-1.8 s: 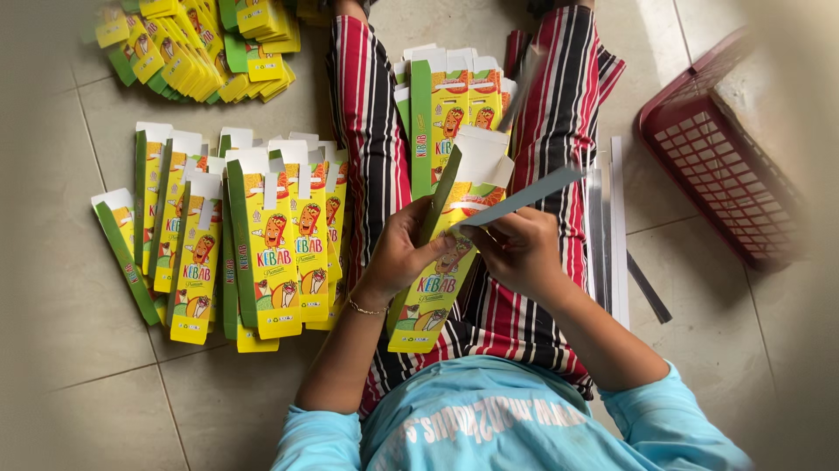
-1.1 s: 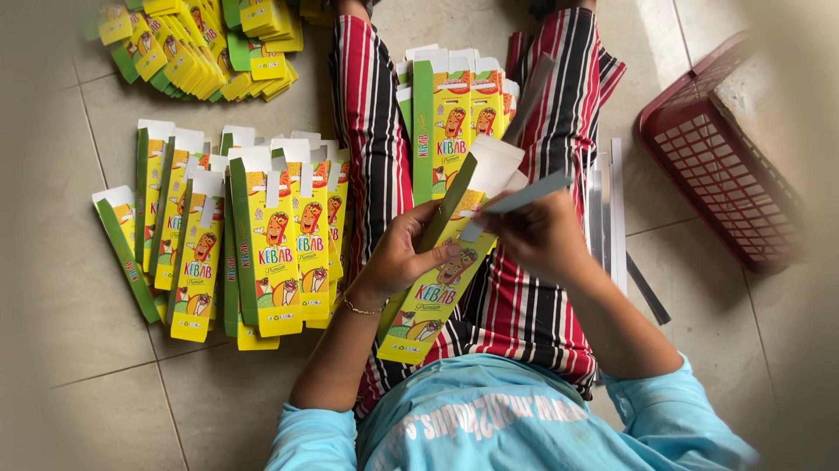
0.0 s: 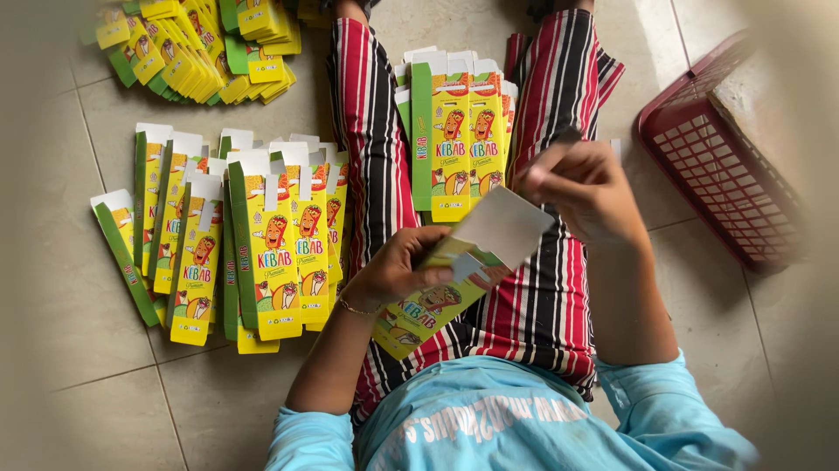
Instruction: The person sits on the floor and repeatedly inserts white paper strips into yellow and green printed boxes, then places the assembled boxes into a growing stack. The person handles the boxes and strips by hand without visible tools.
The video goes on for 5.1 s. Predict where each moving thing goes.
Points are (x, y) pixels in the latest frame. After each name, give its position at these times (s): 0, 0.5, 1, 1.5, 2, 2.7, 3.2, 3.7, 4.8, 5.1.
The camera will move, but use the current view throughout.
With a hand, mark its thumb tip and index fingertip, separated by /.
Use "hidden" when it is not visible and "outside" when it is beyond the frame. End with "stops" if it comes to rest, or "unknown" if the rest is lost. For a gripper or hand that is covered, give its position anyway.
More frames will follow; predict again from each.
yellow and green kebab box: (448, 279) (433, 262) (396, 218) (268, 205) (254, 250) stops
yellow and green kebab box: (440, 137) (440, 137) (440, 137) (440, 137) (430, 133) (471, 203) (424, 243) (448, 215) (464, 242) (492, 257)
white and silver paper strip: (544, 167) (452, 240) (316, 168) (239, 158) (254, 196) stops
white and silver paper strip: hidden hidden hidden hidden hidden hidden (597, 221) (578, 208) (491, 273) (467, 299)
white and silver paper strip: hidden hidden hidden hidden hidden hidden hidden (601, 229) (578, 275) (578, 275)
white and silver paper strip: hidden hidden hidden hidden hidden hidden hidden (607, 242) (628, 278) (628, 278)
left hand: (446, 279)/(468, 245) (427, 255)/(445, 229) (322, 183)/(339, 166) (274, 206)/(262, 206) (367, 219)/(328, 168) (483, 237)/(441, 192) (411, 229)/(424, 218) (437, 218)/(432, 194) (467, 259)/(448, 215) (458, 285)/(465, 231)
right hand: (535, 177)/(529, 177) (501, 203)/(489, 209) (450, 288)/(452, 260) (433, 263)/(412, 234) (454, 185)/(466, 152) (482, 183)/(476, 179) (593, 176)/(586, 177) (579, 197)/(582, 193) (502, 245)/(491, 249) (522, 195)/(515, 199)

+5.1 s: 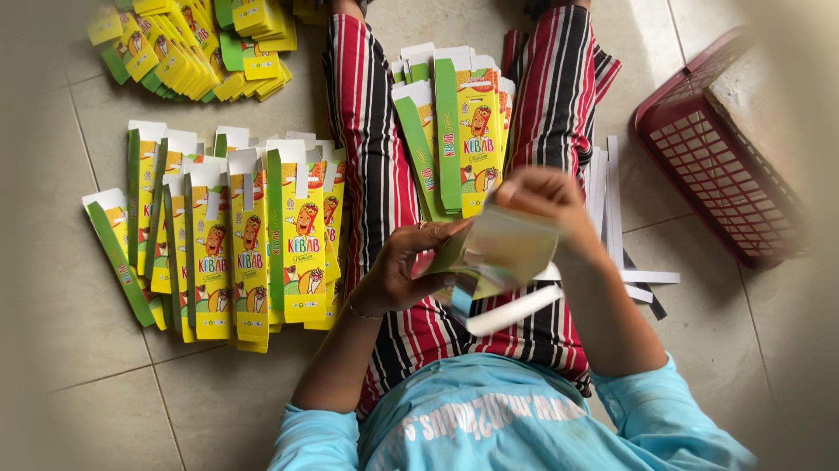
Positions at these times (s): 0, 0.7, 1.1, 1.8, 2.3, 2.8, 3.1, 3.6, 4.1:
yellow and green kebab box: (492, 251) (438, 240) (439, 246) (447, 264) (373, 205) (397, 212) (284, 202) (295, 248) (295, 248)
yellow and green kebab box: (469, 133) (469, 133) (469, 133) (469, 133) (469, 133) (469, 133) (469, 133) (471, 140) (445, 155)
white and silver paper strip: (465, 294) (493, 202) (486, 200) (515, 182) (299, 155) (314, 165) (255, 145) (303, 198) (303, 198)
white and silver paper strip: (627, 290) (627, 290) (627, 290) (627, 290) (627, 290) (627, 290) (627, 290) (591, 276) (581, 193)
left hand: (457, 280)/(464, 226) (446, 226)/(450, 192) (451, 237)/(453, 197) (445, 268)/(458, 231) (319, 171)/(335, 158) (338, 202)/(353, 181) (266, 206)/(278, 208) (504, 153)/(426, 116) (467, 185)/(400, 130)
right hand: (521, 190)/(513, 193) (473, 219)/(471, 207) (504, 194)/(501, 188) (511, 196)/(515, 188) (491, 256)/(481, 249) (450, 274)/(457, 250) (472, 285)/(459, 267) (555, 264)/(552, 275) (569, 193)/(541, 203)

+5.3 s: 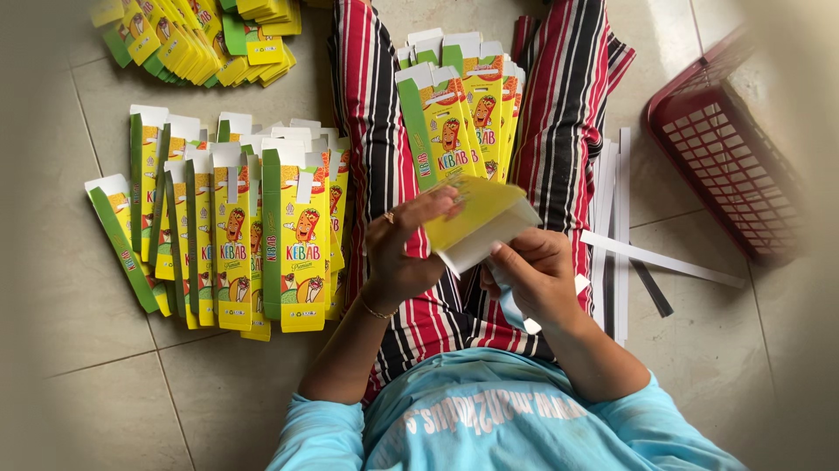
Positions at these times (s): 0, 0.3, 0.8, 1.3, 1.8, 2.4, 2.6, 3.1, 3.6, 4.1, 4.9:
yellow and green kebab box: (475, 222) (472, 236) (491, 274) (449, 236) (444, 245) (446, 268) (446, 274) (382, 213) (399, 211) (272, 226) (246, 234)
white and silver paper strip: (509, 298) (497, 291) (498, 226) (520, 189) (503, 194) (547, 143) (519, 162) (307, 158) (321, 157) (270, 166) (252, 181)
white and silver paper strip: (662, 260) (662, 260) (662, 260) (662, 260) (662, 260) (662, 260) (662, 260) (662, 260) (662, 260) (662, 260) (566, 221)
left hand: (461, 236)/(440, 195) (476, 257)/(456, 213) (450, 288)/(470, 242) (452, 228)/(447, 173) (451, 234)/(452, 178) (460, 253)/(464, 199) (456, 262)/(466, 209) (336, 163)/(346, 148) (327, 166)/(334, 154) (253, 203)/(222, 204) (470, 171)/(407, 124)
right hand: (500, 247)/(487, 252) (492, 259)/(480, 260) (537, 167)/(533, 178) (478, 215)/(476, 207) (496, 201)/(494, 195) (554, 152)/(560, 156) (519, 174)/(525, 195) (503, 222)/(490, 223) (453, 268)/(457, 240) (608, 251)/(592, 214) (556, 206)/(542, 197)

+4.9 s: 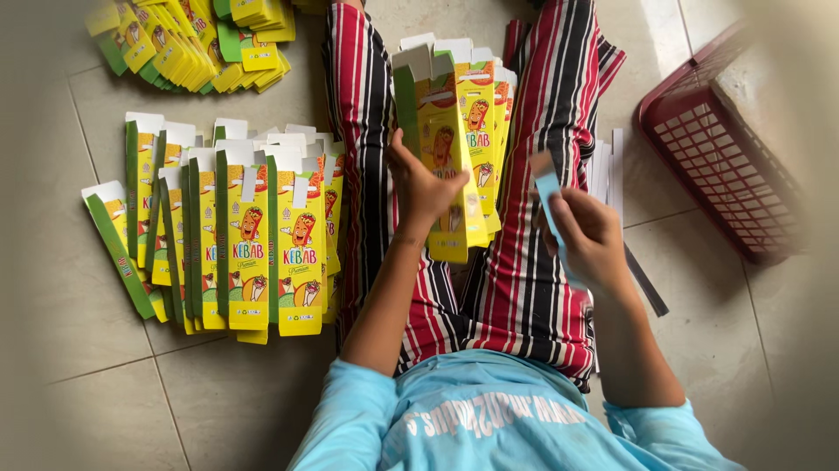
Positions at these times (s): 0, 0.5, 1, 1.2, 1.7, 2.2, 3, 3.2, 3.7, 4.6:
yellow and green kebab box: (433, 157) (427, 216) (427, 175) (448, 218) (449, 239) (433, 228) (431, 248) (432, 249) (443, 263) (396, 200)
white and silver paper strip: (556, 220) (494, 261) (504, 286) (491, 303) (434, 309) (427, 244) (471, 210) (469, 210) (520, 170) (324, 147)
left hand: (463, 171)/(401, 125) (420, 219)/(430, 217) (448, 227)/(429, 186) (452, 239)/(431, 199) (445, 263)/(446, 229) (433, 231)/(435, 198) (447, 235)/(446, 196) (447, 236)/(445, 197) (442, 267)/(454, 227) (333, 165)/(344, 153)
right hand: (548, 205)/(534, 196) (464, 191)/(474, 196) (482, 243)/(481, 267) (482, 252)/(468, 265) (508, 228)/(486, 230) (540, 142)/(560, 102) (468, 220)/(464, 209) (480, 194)/(481, 196) (506, 200)/(505, 195) (448, 270)/(443, 245)

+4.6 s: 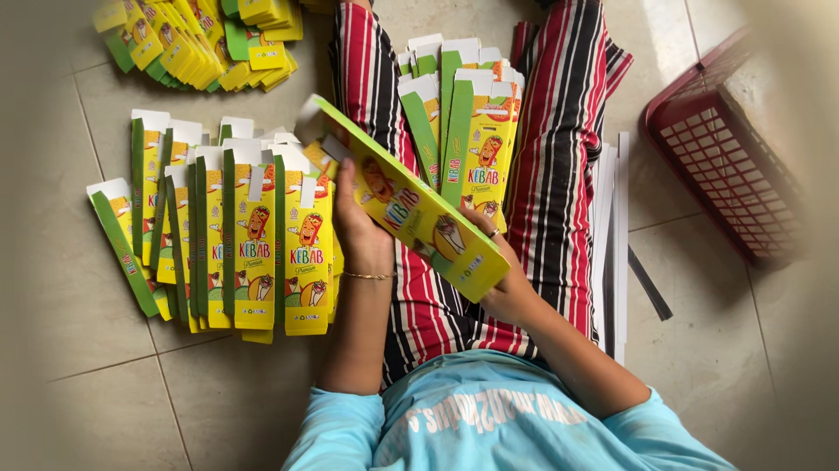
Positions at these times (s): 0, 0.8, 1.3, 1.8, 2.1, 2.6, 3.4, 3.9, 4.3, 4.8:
yellow and green kebab box: (406, 203) (260, 242) stops
yellow and green kebab box: (477, 157) (477, 157) (472, 158) (417, 211) (446, 207) (439, 193) (467, 226) (489, 234) (508, 239) (441, 222)
white and silver paper strip: (336, 149) (262, 187) stops
white and silver paper strip: hidden (611, 240) (615, 221) (554, 169) (505, 189) (530, 239) (494, 265) (476, 234) (487, 285) (454, 242)
left hand: (342, 167)/(353, 155) (277, 229)/(194, 217) (500, 174)/(436, 130) (441, 219)/(386, 166) (460, 248)/(425, 191) (443, 210)/(445, 190) (466, 244)/(434, 206) (458, 260)/(455, 207) (461, 260)/(469, 205) (432, 214)/(428, 174)
right hand: (458, 273)/(452, 248) (614, 177)/(625, 164) (614, 186)/(624, 190) (540, 188)/(545, 178) (482, 219)/(484, 179) (528, 219)/(514, 235) (498, 254)/(480, 263) (550, 222)/(517, 229) (510, 233)/(490, 232) (537, 167)/(545, 121)

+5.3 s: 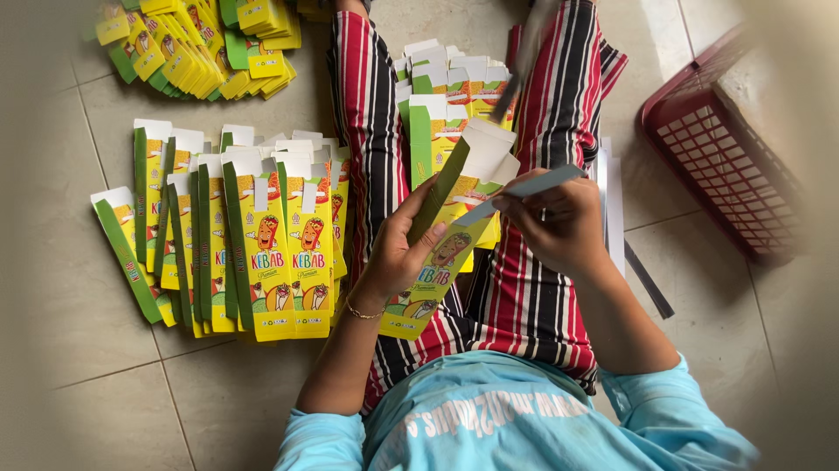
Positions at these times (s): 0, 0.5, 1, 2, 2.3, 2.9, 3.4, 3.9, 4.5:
yellow and green kebab box: (442, 235) (443, 239) (453, 261) (404, 209) (374, 196) (285, 239) stops
yellow and green kebab box: (435, 147) (435, 147) (435, 147) (435, 147) (435, 147) (444, 181) (475, 187) (447, 206) (467, 256)
white and silver paper strip: (505, 196) (480, 206) (515, 159) (328, 163) (314, 169) (284, 184) stops
white and silver paper strip: hidden hidden hidden hidden (608, 246) (602, 198) (565, 171) (520, 193) (525, 211)
left hand: (446, 225)/(445, 176) (456, 233)/(453, 184) (448, 255)/(459, 231) (340, 178)/(351, 161) (358, 190)/(364, 178) (478, 204)/(398, 159) (490, 231)/(425, 152) (436, 204)/(450, 202) (456, 213)/(473, 220)
right hand: (488, 206)/(489, 204) (477, 214)/(482, 205) (509, 217)/(499, 212) (458, 267)/(469, 244) (458, 276)/(447, 270) (597, 188)/(604, 187) (546, 186)/(555, 163) (511, 186)/(514, 172) (490, 204)/(488, 192)

